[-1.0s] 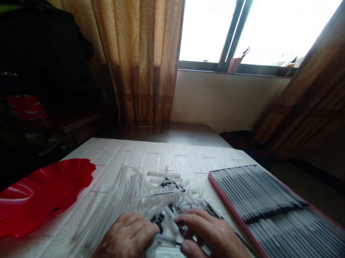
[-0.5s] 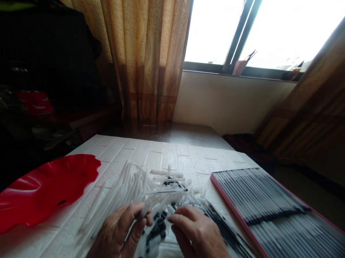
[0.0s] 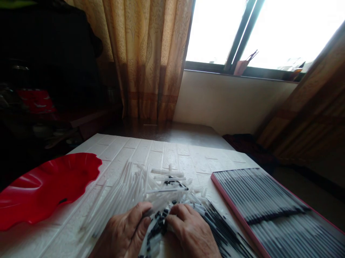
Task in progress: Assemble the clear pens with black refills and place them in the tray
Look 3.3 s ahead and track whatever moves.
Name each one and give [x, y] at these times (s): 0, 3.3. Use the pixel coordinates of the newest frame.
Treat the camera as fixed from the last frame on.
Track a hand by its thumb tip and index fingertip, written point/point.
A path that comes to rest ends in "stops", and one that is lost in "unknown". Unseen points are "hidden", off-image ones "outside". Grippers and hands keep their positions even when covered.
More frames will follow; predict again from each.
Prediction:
clear pen barrel: [147, 212] [169, 233]
right hand: [167, 223]/[165, 224] [179, 221]/[193, 247]

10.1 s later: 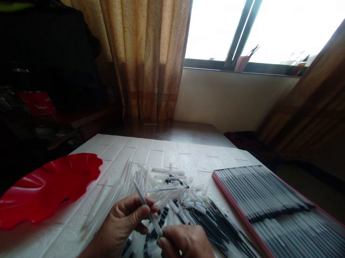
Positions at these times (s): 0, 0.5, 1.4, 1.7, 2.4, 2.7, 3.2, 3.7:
clear pen barrel: [148, 209] [149, 209] [149, 209] [156, 213] [163, 215] [165, 220] [165, 224] [166, 226]
small clear pen tip: hidden hidden hidden hidden [183, 208] [181, 215] [178, 220] [177, 224]
left hand: [151, 206]/[150, 204] [150, 202]/[151, 201] [155, 207]/[157, 210] [155, 217]/[161, 214] [155, 222]/[164, 220] [159, 224]/[165, 226] [159, 227]/[162, 233] [159, 234]/[162, 242]

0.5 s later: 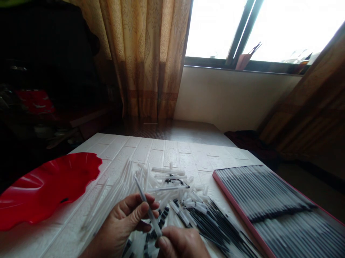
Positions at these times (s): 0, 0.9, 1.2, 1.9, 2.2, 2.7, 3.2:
clear pen barrel: [149, 209] [149, 210] [157, 213] [163, 216] [165, 221] [165, 225] [166, 227]
small clear pen tip: hidden hidden hidden [184, 208] [182, 216] [179, 221] [178, 225]
left hand: [151, 203]/[151, 202] [155, 208]/[158, 211] [155, 218]/[161, 214] [155, 223]/[164, 221] [159, 226]/[165, 227] [160, 229]/[162, 234] [159, 236]/[162, 244]

